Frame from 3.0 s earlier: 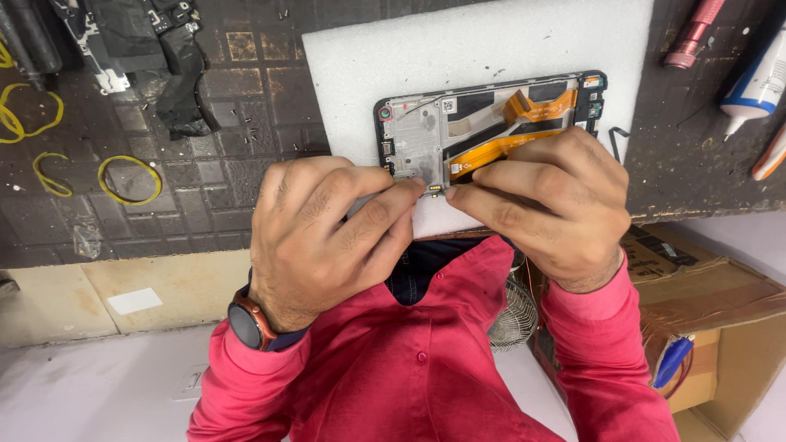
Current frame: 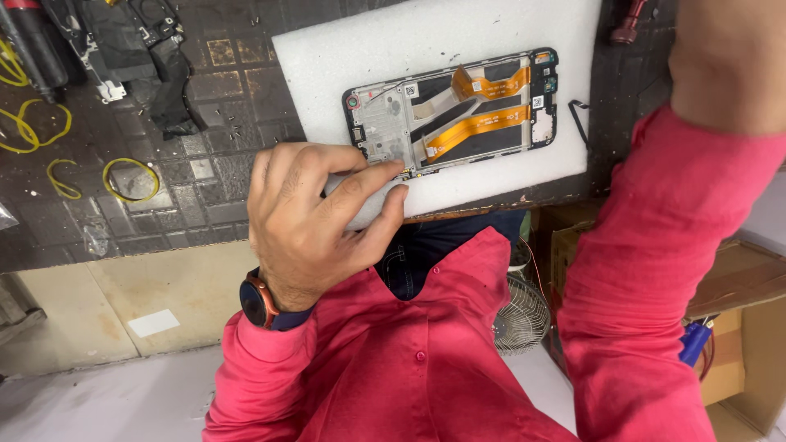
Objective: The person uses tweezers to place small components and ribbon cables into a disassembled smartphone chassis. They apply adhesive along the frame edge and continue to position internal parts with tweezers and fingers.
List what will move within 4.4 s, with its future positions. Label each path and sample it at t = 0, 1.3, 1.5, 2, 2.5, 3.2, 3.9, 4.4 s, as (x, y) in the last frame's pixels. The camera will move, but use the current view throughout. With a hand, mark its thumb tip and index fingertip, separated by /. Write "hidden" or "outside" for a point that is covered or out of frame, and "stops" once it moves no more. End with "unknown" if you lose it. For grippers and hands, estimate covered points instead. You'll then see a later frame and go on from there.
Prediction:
long metal tweezers: hidden (520, 175) (518, 176) (516, 186) (522, 181) (618, 167) (555, 171) (562, 183)

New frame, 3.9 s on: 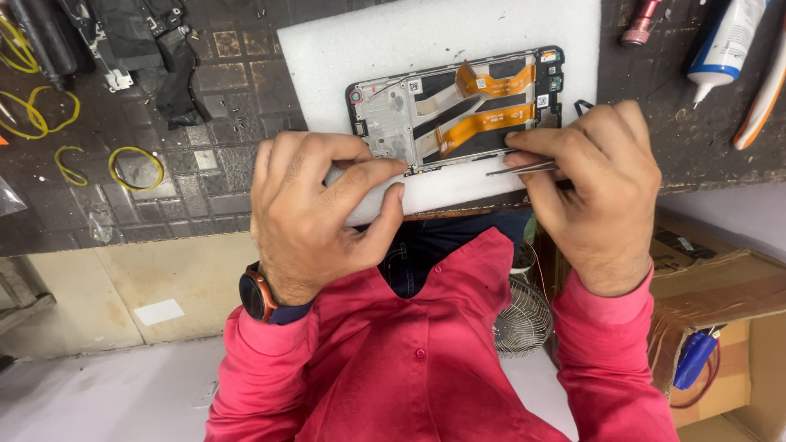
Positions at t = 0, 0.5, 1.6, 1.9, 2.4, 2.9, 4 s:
smartphone chassis with orange ribbon cables: (454, 114) (455, 110) (466, 103) (469, 101) (464, 110) (456, 115) (460, 118)
long metal tweezers: (553, 165) (560, 177) (654, 174) (718, 112) (624, 151) (656, 99) (658, 35)
left hand: (395, 185)/(394, 165) (400, 176)/(394, 156) (403, 151)/(403, 136) (405, 143)/(401, 132) (405, 154)/(401, 143) (399, 169)/(404, 160) (397, 180)/(410, 170)
right hand: (514, 157)/(521, 140) (523, 138)/(547, 133) (588, 118)/(634, 99) (641, 100)/(687, 83) (557, 135)/(625, 104) (612, 133)/(666, 58) (531, 172)/(520, 64)

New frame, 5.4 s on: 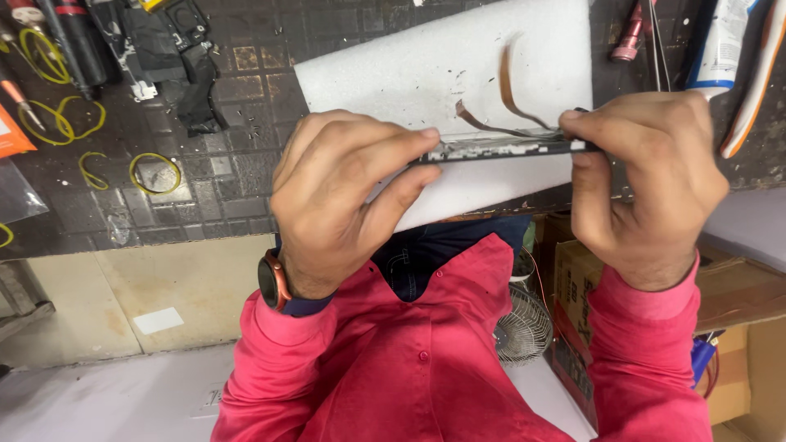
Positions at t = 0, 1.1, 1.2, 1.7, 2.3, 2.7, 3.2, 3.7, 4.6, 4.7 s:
smartphone chassis with orange ribbon cables: (485, 147) (471, 145) (471, 144) (474, 140) (477, 147) (484, 148) (497, 161) (500, 153) (484, 149) (484, 149)
long metal tweezers: (655, 47) (655, 47) (655, 47) (655, 47) (655, 47) (655, 47) (661, 69) (654, 89) (637, 141) (636, 142)
left hand: (440, 166)/(423, 136) (443, 163)/(430, 141) (442, 162)/(431, 141) (432, 165)/(440, 153) (435, 164)/(450, 162) (424, 156)/(461, 154) (425, 158)/(458, 165) (429, 160)/(455, 160) (446, 170)/(448, 156) (446, 170)/(448, 155)
right hand: (588, 143)/(582, 129) (460, 160)/(455, 154) (460, 161)/(455, 152) (469, 167)/(462, 160) (487, 161)/(487, 166) (490, 160)/(482, 158) (656, 128)/(678, 94) (708, 126)/(716, 112) (522, 148)/(599, 133) (519, 150)/(594, 135)

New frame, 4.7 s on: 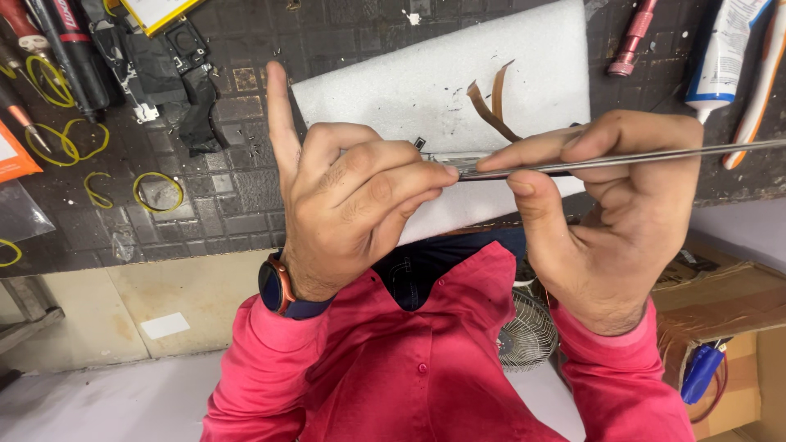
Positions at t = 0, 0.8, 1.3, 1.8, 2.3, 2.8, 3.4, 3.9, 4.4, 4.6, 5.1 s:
long metal tweezers: (632, 158) (618, 171) (613, 173) (614, 173) (620, 180) (619, 179) (616, 186) (618, 186) (622, 196) stops
left hand: (444, 184)/(446, 170) (447, 183)/(444, 164) (446, 182)/(422, 166) (434, 173)/(443, 173) (428, 171)/(462, 167) (432, 165)/(460, 166) (430, 166)/(462, 170) (427, 162)/(463, 169) (434, 170)/(469, 173) (432, 169)/(467, 170) (437, 163)/(469, 169)
right hand: (516, 166)/(590, 153) (513, 162)/(589, 157) (517, 161)/(594, 159) (518, 165)/(593, 158) (527, 161)/(600, 153) (529, 170)/(603, 156) (519, 166)/(594, 166) (536, 159)/(613, 164) (537, 164)/(605, 168) (531, 162)/(599, 165) (536, 161)/(600, 164)

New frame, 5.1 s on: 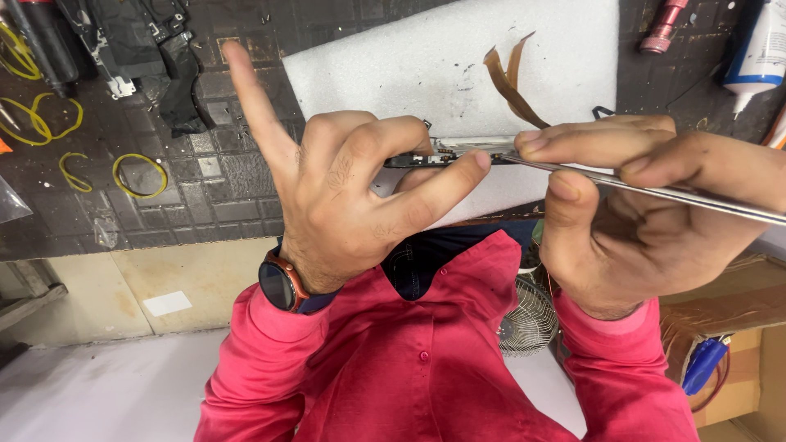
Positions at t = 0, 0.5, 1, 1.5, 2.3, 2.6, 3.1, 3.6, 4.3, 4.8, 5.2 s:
smartphone chassis with orange ribbon cables: (499, 150) (499, 147) (561, 134) (508, 159) (521, 153) (521, 150) (522, 157) stops
long metal tweezers: (663, 193) (652, 186) (628, 129) (682, 190) (716, 195) (715, 193) (724, 213) (732, 214) (708, 204) (699, 177) (697, 170)
left hand: (445, 148)/(484, 157) (435, 152)/(486, 148) (450, 129)/(516, 140) (447, 169)/(463, 144) (449, 158)/(467, 160) (444, 152)/(468, 159) (439, 164)/(469, 161) (444, 167)/(470, 171) stops
right hand: (562, 150)/(641, 157) (568, 146)/(641, 153) (593, 144)/(630, 140) (601, 159)/(663, 165) (591, 153)/(695, 166) (589, 154)/(684, 167) (589, 159)/(689, 179) (591, 163)/(685, 179) (577, 164)/(673, 174) (566, 154)/(652, 157) (565, 155)/(640, 146)

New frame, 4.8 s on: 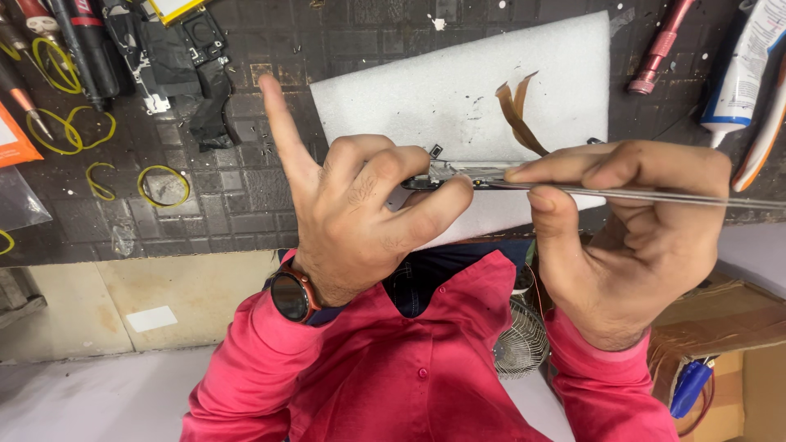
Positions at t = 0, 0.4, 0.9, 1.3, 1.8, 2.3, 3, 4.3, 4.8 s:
long metal tweezers: (645, 195) (642, 189) (643, 181) (643, 183) (639, 190) (639, 193) (642, 194) (650, 194) (674, 213)
right hand: (540, 174)/(609, 178) (540, 174)/(599, 169) (544, 165)/(607, 161) (541, 169)/(604, 165) (549, 168)/(615, 168) (543, 173)/(611, 172) (544, 172)/(612, 172) (561, 168)/(623, 170) (565, 173)/(624, 174)

